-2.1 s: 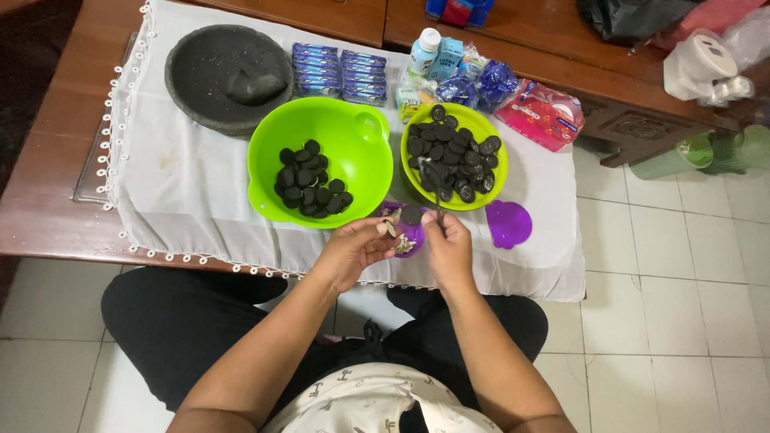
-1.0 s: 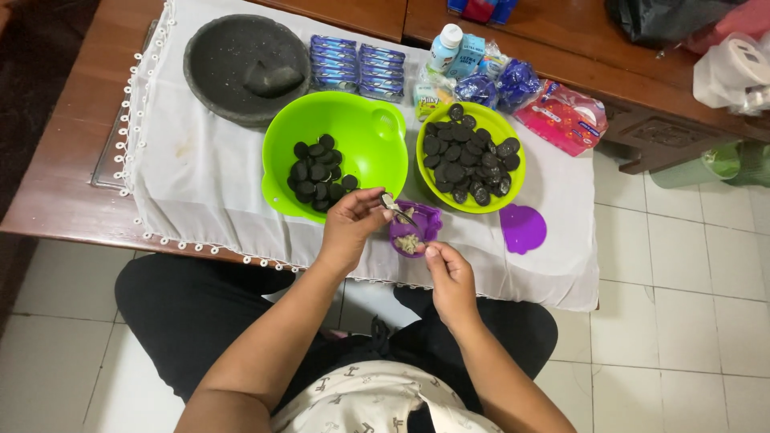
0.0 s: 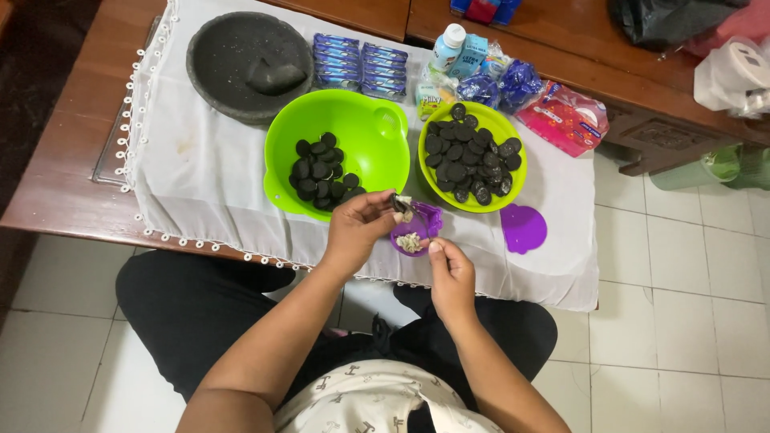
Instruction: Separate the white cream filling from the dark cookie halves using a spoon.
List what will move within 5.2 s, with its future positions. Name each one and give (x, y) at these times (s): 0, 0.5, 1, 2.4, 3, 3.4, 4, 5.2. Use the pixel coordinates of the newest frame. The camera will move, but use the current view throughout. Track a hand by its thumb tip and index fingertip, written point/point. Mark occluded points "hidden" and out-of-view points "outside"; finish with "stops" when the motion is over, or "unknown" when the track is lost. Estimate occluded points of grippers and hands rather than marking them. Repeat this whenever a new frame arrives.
metal spoon: (414, 221) (418, 224) (435, 213) (488, 210) (482, 219) (464, 208) (441, 200) (482, 193)
dark cookie half with cream: (398, 203) (401, 204) (415, 220) hidden hidden hidden hidden hidden
dark cookie half with cream: hidden hidden hidden hidden hidden (385, 161) (429, 217) (451, 217)
left hand: (404, 219)/(393, 190) (406, 220)/(395, 193) (418, 235)/(412, 202) (322, 146)/(316, 143) (319, 146)/(315, 147) (388, 166)/(385, 155) (427, 225)/(424, 211) (448, 235)/(451, 203)
right hand: (434, 242)/(423, 239) (436, 250)/(426, 244) (447, 236)/(438, 230) (495, 242)/(483, 236) (487, 248)/(474, 242) (460, 234)/(456, 224) (445, 221)/(442, 217) (458, 217)/(460, 223)

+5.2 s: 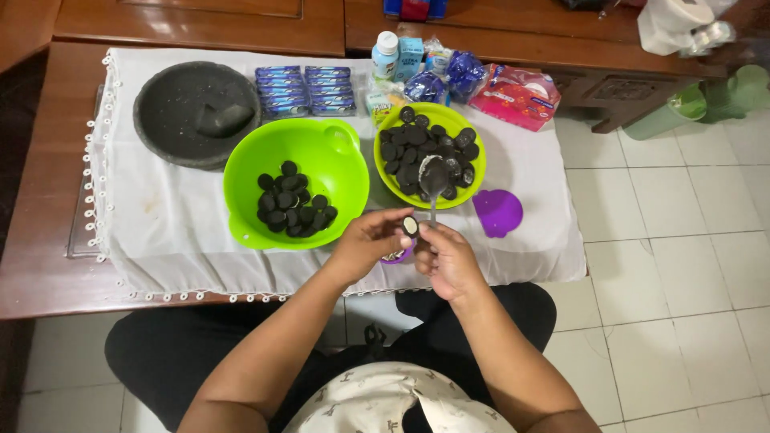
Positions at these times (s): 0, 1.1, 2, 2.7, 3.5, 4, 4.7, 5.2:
metal spoon: (433, 196) (384, 237) (404, 225) (417, 218) (470, 128) (456, 170) (377, 208) (384, 209)
dark cookie half with cream: (410, 225) (367, 223) (388, 239) (382, 237) hidden hidden hidden hidden
dark cookie half with cream: hidden hidden hidden hidden hidden hidden (357, 211) (373, 225)
left hand: (411, 244)/(409, 211) (379, 237)/(367, 212) (390, 249)/(379, 217) (382, 245)/(381, 220) (313, 199)/(310, 175) (287, 183)/(285, 184) (353, 215)/(357, 201) (371, 234)/(369, 220)
right hand: (416, 224)/(420, 229) (407, 255)/(395, 258) (420, 245)/(408, 245) (428, 236)/(410, 245) (458, 154)/(460, 157) (453, 190)/(457, 186) (371, 238)/(373, 222) (384, 229)/(381, 224)

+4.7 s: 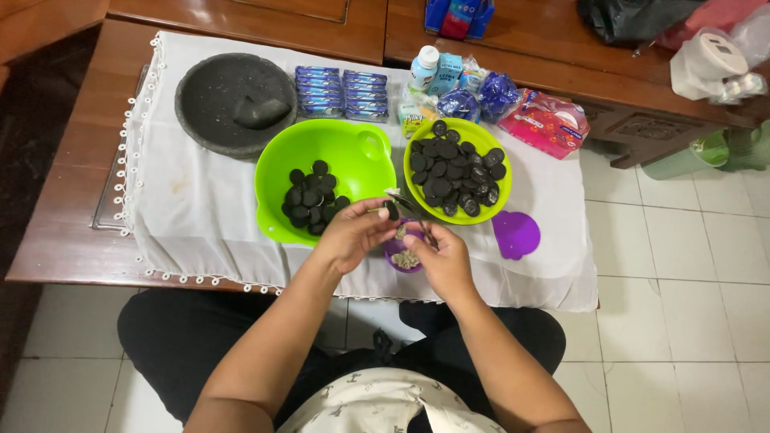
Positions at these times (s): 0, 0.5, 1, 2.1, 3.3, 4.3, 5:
metal spoon: (411, 210) (419, 212) (441, 206) (507, 210) (405, 229) (433, 230) (430, 261)
dark cookie half with cream: (391, 210) (405, 226) (416, 230) (476, 229) (386, 215) (416, 244) (417, 250)
left hand: (388, 214)/(391, 201) (402, 235)/(400, 222) (393, 228)/(393, 210) (461, 166)/(460, 146) (389, 227)/(376, 200) (416, 258)/(410, 225) (424, 252)/(419, 247)
right hand: (402, 239)/(406, 224) (417, 231)/(415, 227) (427, 229)/(426, 230) (490, 233)/(488, 233) (424, 252)/(412, 250) (444, 251)/(431, 254) (443, 275)/(436, 282)

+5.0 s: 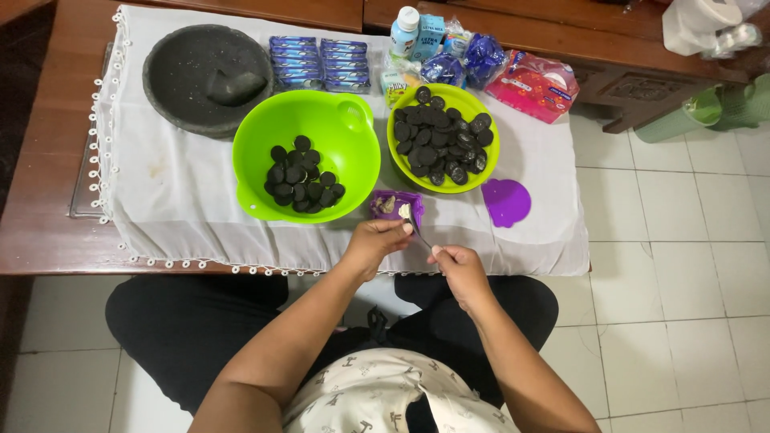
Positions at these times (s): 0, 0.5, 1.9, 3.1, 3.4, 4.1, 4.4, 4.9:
metal spoon: (420, 236) (438, 237) (431, 204) (476, 183) (436, 182) (404, 193) (396, 198) (430, 179)
dark cookie half with cream: (407, 225) (385, 230) (420, 229) hidden hidden hidden hidden hidden
dark cookie half with cream: hidden hidden hidden hidden (364, 148) (393, 191) (388, 198) (404, 190)
left hand: (414, 227)/(409, 222) (393, 241)/(388, 226) (416, 230)/(416, 226) (303, 144)/(307, 142) (356, 149)/(358, 140) (400, 209)/(385, 183) (390, 210)/(384, 202) (397, 213)/(396, 199)
right hand: (434, 249)/(427, 257) (456, 256)/(451, 254) (427, 232)/(423, 233) (470, 208)/(467, 198) (422, 207)/(425, 190) (395, 204)/(401, 198) (394, 211)/(393, 203) (423, 195)/(418, 195)

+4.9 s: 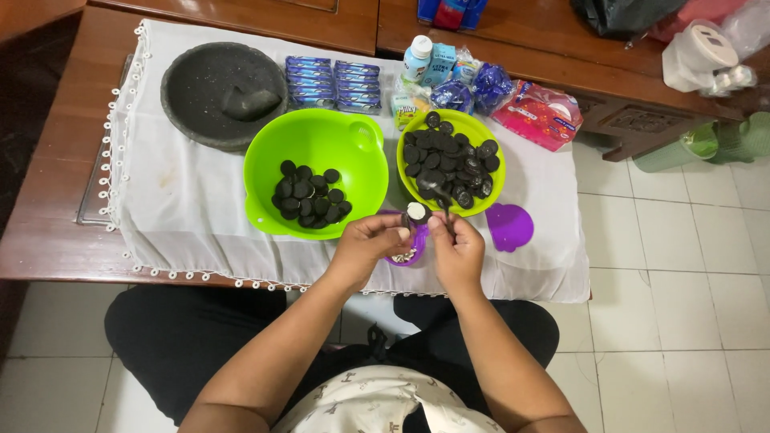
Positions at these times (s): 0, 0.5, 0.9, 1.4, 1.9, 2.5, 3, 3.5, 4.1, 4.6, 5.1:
metal spoon: (443, 202) (507, 193) (531, 196) (440, 199) (416, 243) (427, 250) (429, 246) (427, 255) (426, 273) (426, 253) (434, 252)
dark cookie half with cream: (416, 212) (467, 205) (491, 208) (413, 226) (398, 221) (412, 233) (416, 236) (416, 246) (404, 242) (393, 251) (391, 237)
plain dark cookie half: (404, 223) (423, 186) hidden hidden hidden hidden hidden hidden hidden hidden hidden
left hand: (408, 233)/(407, 219) (424, 201)/(417, 182) (461, 168)/(465, 146) (416, 245)/(412, 214) (405, 234)/(398, 211) (416, 245)/(409, 225) (420, 250)/(413, 229) (419, 254)/(415, 244) (409, 249)/(404, 242) (396, 260)/(392, 246) (389, 240)/(390, 232)
right hand: (435, 217)/(430, 217) (478, 214)/(480, 213) (497, 217)/(499, 222) (418, 224)/(422, 231) (435, 267)/(423, 264) (443, 276)/(432, 274) (442, 267)/(433, 265) (438, 267)/(429, 280) (445, 285)/(438, 294) (452, 273)/(447, 267) (456, 272)/(448, 269)

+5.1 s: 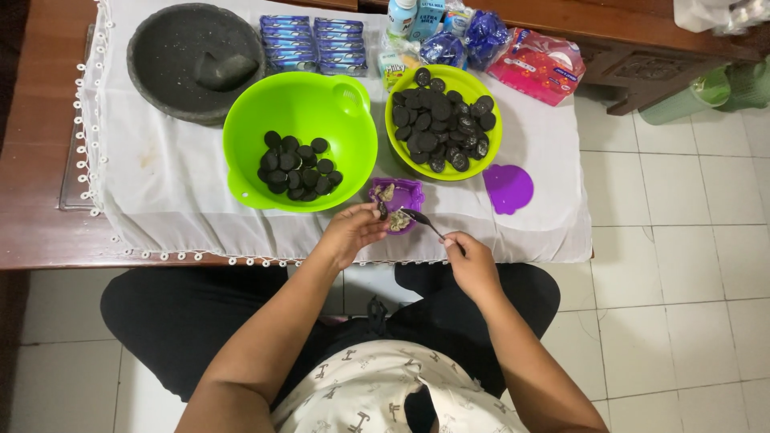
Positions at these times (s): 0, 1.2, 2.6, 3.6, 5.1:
metal spoon: (427, 224) (483, 121) (395, 171) (424, 167) (399, 186)
dark cookie half with cream: hidden hidden (384, 185) (374, 173) (374, 168)
dark cookie half with cream: hidden hidden hidden (398, 199) (356, 191)
left hand: (379, 213)/(380, 205) (353, 142)/(345, 131) (390, 193)/(385, 178) (368, 177)/(379, 167) (382, 180)/(369, 160)
right hand: (450, 243)/(441, 240) (473, 149)/(472, 152) (384, 195)/(387, 184) (408, 195)/(409, 194) (427, 216)/(418, 208)

